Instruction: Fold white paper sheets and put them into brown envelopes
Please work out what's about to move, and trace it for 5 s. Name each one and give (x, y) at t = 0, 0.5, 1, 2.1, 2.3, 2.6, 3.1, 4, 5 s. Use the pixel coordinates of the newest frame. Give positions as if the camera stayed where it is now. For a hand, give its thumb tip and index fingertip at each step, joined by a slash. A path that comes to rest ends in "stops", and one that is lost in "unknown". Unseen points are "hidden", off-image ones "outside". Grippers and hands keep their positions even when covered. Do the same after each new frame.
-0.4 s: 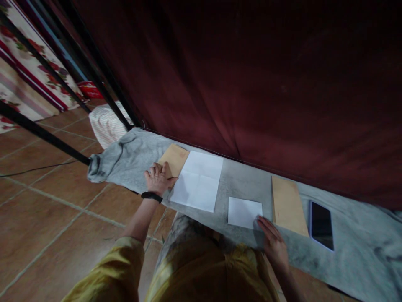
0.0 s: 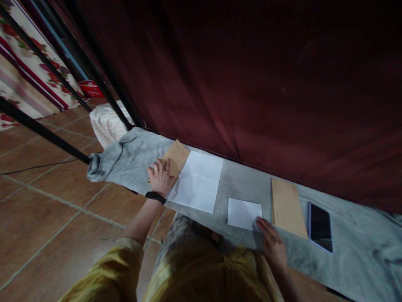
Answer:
brown envelope: (173, 160) (170, 159) (160, 160) (189, 190) (194, 190) stops
left hand: (173, 176)/(168, 160) (162, 167)/(158, 158) (168, 173)/(162, 173) (206, 198)/(201, 196) (206, 200)/(200, 199) (208, 199)/(198, 206) (202, 205)/(198, 207) (208, 217)/(204, 218) (230, 220)/(237, 218)

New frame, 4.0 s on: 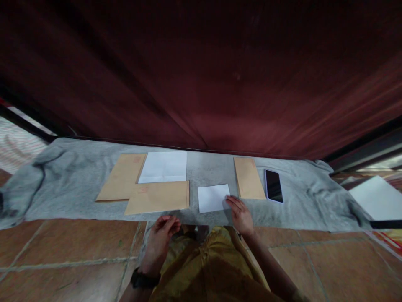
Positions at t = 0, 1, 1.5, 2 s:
left hand: (175, 216)/(172, 219) (200, 210)/(208, 206) (203, 206)/(210, 197) (209, 204)/(209, 191)
right hand: (234, 209)/(224, 201) (234, 208)/(225, 199) (217, 201)/(211, 191) (219, 201)/(217, 190)

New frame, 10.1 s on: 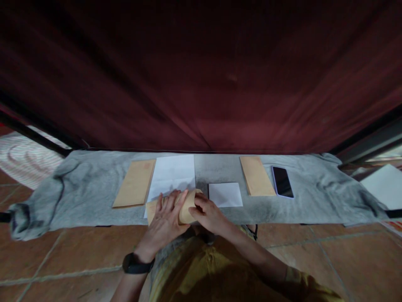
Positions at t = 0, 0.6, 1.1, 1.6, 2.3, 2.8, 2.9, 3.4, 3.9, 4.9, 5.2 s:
folded white paper: (225, 195) (225, 195) (225, 195) (225, 195) (225, 195) (225, 195) (225, 195) (225, 194) (226, 194) (215, 198) (213, 197)
brown envelope: (175, 207) (173, 201) (174, 200) (173, 199) (174, 199) stops
left hand: (191, 224)/(187, 194) (185, 212)/(190, 186) (179, 211)/(193, 187) (179, 213)/(194, 188) (180, 213)/(192, 185) (179, 211)/(191, 184) stops
right hand: (191, 209)/(188, 212) (202, 197)/(196, 192) (203, 205)/(197, 201) (202, 206)/(194, 204) (202, 207)/(195, 203) (237, 197)/(237, 188) (237, 198)/(240, 188) (234, 198)/(239, 192) (236, 199)/(234, 195) (228, 198)/(225, 196) (228, 197)/(224, 195)

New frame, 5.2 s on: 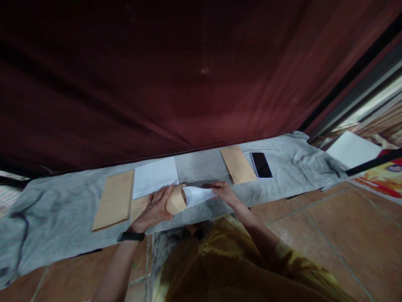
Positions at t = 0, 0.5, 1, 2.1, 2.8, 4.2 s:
brown envelope: (159, 204) (166, 201) (174, 199) (186, 185) (199, 175) (202, 176)
left hand: (169, 215)/(171, 186) (176, 212)/(179, 184) (182, 212)/(186, 183) (192, 199)/(188, 176) (207, 197)/(200, 187) (202, 200)/(205, 197)
right hand: (213, 191)/(208, 191) (200, 193)/(200, 197) (199, 195)/(194, 196) (204, 189)/(204, 190) (211, 189)/(212, 189) (215, 197)/(212, 196)

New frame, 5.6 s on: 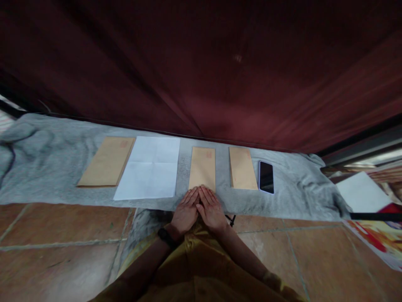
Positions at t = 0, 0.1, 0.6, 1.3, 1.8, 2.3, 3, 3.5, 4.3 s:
left hand: (196, 206)/(202, 192) (197, 206)/(202, 192) (199, 207)/(200, 192) (203, 205)/(204, 191) (193, 205)/(196, 190) (197, 206)/(196, 190) (199, 207)/(198, 191) (195, 202)/(196, 191) (195, 189)/(195, 190)
right hand: (198, 205)/(198, 189) (199, 206)/(200, 190) (207, 206)/(207, 191) (210, 205)/(209, 191) (196, 205)/(195, 191) (210, 204)/(208, 191) (212, 204)/(211, 191) (204, 204)/(202, 191) (204, 200)/(201, 187)

